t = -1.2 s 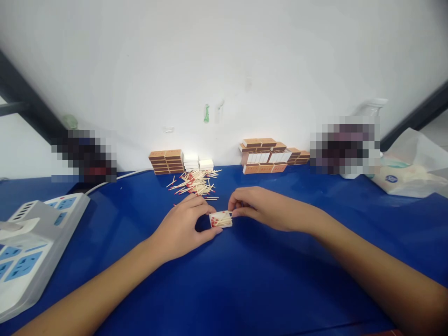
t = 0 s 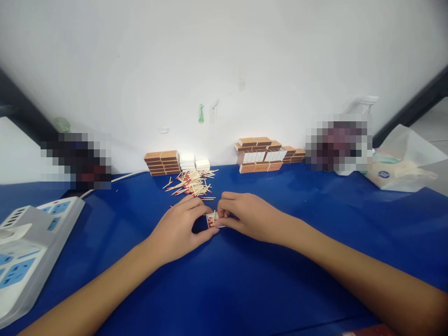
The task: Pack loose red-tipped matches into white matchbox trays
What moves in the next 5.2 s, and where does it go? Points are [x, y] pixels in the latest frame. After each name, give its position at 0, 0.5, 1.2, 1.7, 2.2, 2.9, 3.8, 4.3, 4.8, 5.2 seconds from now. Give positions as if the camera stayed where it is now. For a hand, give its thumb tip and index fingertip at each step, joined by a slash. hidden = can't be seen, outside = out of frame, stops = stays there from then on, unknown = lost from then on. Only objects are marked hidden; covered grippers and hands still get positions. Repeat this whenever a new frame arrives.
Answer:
white matchbox tray: [216, 221] [217, 221] [217, 220] [218, 220] [217, 220] [226, 230] [215, 214] [181, 187] [188, 195] [182, 190]
red-tipped match: [208, 199] [208, 199] [208, 199] [208, 199] [208, 199] [206, 199] [215, 211] hidden hidden hidden
red-tipped match: hidden hidden hidden hidden hidden hidden hidden [188, 212] [199, 205] [198, 207]
left hand: [217, 228]/[213, 218] [217, 228]/[213, 218] [216, 227]/[215, 217] [217, 228]/[214, 217] [217, 227]/[213, 216] [224, 239]/[223, 226] [209, 219]/[206, 210] [175, 195]/[173, 188] [183, 202]/[180, 195] [175, 197]/[173, 190]
right hand: [218, 221]/[222, 220] [220, 218]/[221, 222] [218, 215]/[214, 213] [218, 213]/[219, 215] [220, 216]/[221, 220] [211, 200]/[213, 199] [218, 207]/[219, 210] [192, 212]/[195, 212] [206, 201]/[208, 203] [198, 205]/[200, 203]

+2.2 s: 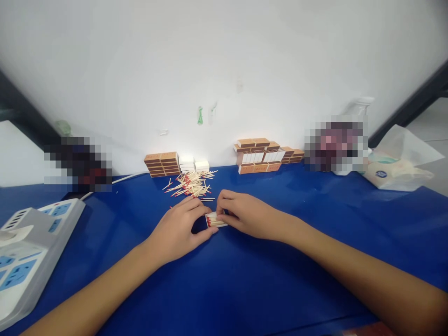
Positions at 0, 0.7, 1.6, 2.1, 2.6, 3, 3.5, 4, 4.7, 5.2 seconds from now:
white matchbox tray: [216, 220] [226, 230] [215, 214] [181, 188] [188, 196] [182, 191] [192, 200] [187, 190] [173, 181] [174, 180]
red-tipped match: [208, 199] [206, 200] [215, 212] hidden hidden hidden hidden hidden hidden hidden
red-tipped match: hidden hidden hidden [188, 213] [199, 205] [198, 207] [208, 193] [198, 190] hidden hidden
red-tipped match: hidden hidden hidden [185, 225] [185, 225] [185, 225] [185, 225] [185, 225] [194, 217] [200, 211]
left hand: [216, 228]/[213, 217] [223, 239]/[222, 226] [209, 219]/[206, 211] [175, 196]/[173, 189] [182, 203]/[180, 196] [175, 198]/[173, 191] [186, 206]/[184, 200] [181, 198]/[180, 191] [169, 187]/[165, 183] [171, 187]/[166, 183]
right hand: [220, 216]/[220, 220] [210, 200]/[212, 200] [217, 208]/[219, 211] [192, 213]/[195, 212] [206, 201]/[207, 204] [197, 206]/[199, 204] [210, 191]/[212, 193] [201, 194]/[202, 194] [172, 208]/[180, 209] unknown

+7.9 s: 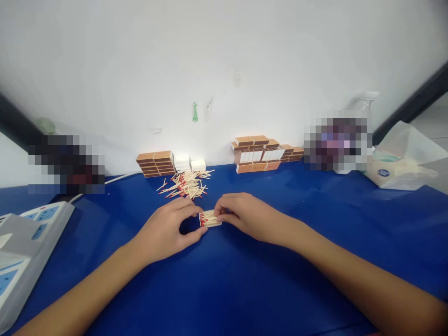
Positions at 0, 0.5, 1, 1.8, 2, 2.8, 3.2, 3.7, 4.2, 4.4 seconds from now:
right hand: [222, 217]/[220, 222] [218, 219]/[221, 223] [210, 225]/[215, 227] [211, 223]/[216, 224] stops

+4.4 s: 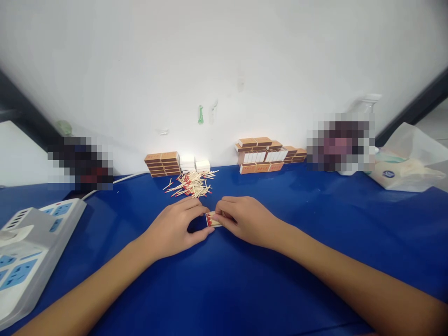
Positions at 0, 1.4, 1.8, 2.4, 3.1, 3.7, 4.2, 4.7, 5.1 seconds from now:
red-tipped match: hidden hidden hidden hidden hidden hidden hidden [226, 184] [231, 198]
red-tipped match: hidden hidden hidden hidden hidden hidden hidden [225, 184] [233, 199]

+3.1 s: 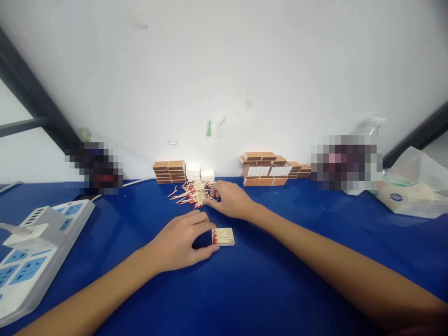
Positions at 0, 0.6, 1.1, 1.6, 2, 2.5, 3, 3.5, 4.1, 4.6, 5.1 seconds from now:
white matchbox tray: [223, 237] [224, 236] [224, 236] [222, 233] [220, 228] stops
red-tipped match: hidden hidden hidden [230, 196] [235, 210] [234, 215] [234, 215] [233, 217] [234, 216] [235, 216] [236, 208]
red-tipped match: hidden hidden hidden [231, 198] [238, 212] [238, 218] stops
left hand: [216, 246]/[218, 233] [217, 246]/[218, 232] [216, 245]/[218, 232] [216, 241]/[216, 231] [215, 237]/[215, 226] stops
right hand: [204, 201]/[214, 199] [209, 199]/[212, 200] [213, 197]/[216, 200] [230, 198]/[233, 202] [237, 215]/[241, 217] [236, 218]/[239, 218] [237, 219]/[235, 218] [237, 219]/[241, 219] [238, 215]/[240, 218] [240, 214]/[242, 218] [239, 209]/[234, 208]

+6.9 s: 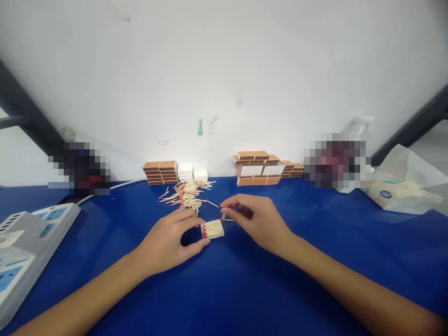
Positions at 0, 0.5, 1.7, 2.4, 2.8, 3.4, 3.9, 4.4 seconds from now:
white matchbox tray: [213, 230] [212, 226] [210, 225] [215, 234] [218, 243] [211, 229] [212, 231] [214, 234]
red-tipped match: [223, 210] [213, 218] hidden hidden hidden hidden hidden hidden
red-tipped match: [229, 220] hidden [224, 216] [214, 230] hidden hidden hidden hidden
red-tipped match: [213, 204] [213, 204] [213, 204] [213, 204] [213, 204] [212, 226] hidden hidden
left hand: [206, 238]/[207, 227] [205, 235]/[207, 222] [204, 234]/[205, 223] [207, 242]/[207, 231] [212, 252]/[215, 238] [205, 237]/[204, 228] [207, 238]/[206, 229] [207, 243]/[206, 233]
right hand: [224, 209]/[222, 210] [216, 215]/[215, 216] [226, 215]/[228, 220] [218, 222]/[218, 226] [228, 205]/[227, 205] [217, 220]/[219, 224] [215, 227]/[214, 230] [218, 214]/[220, 217]

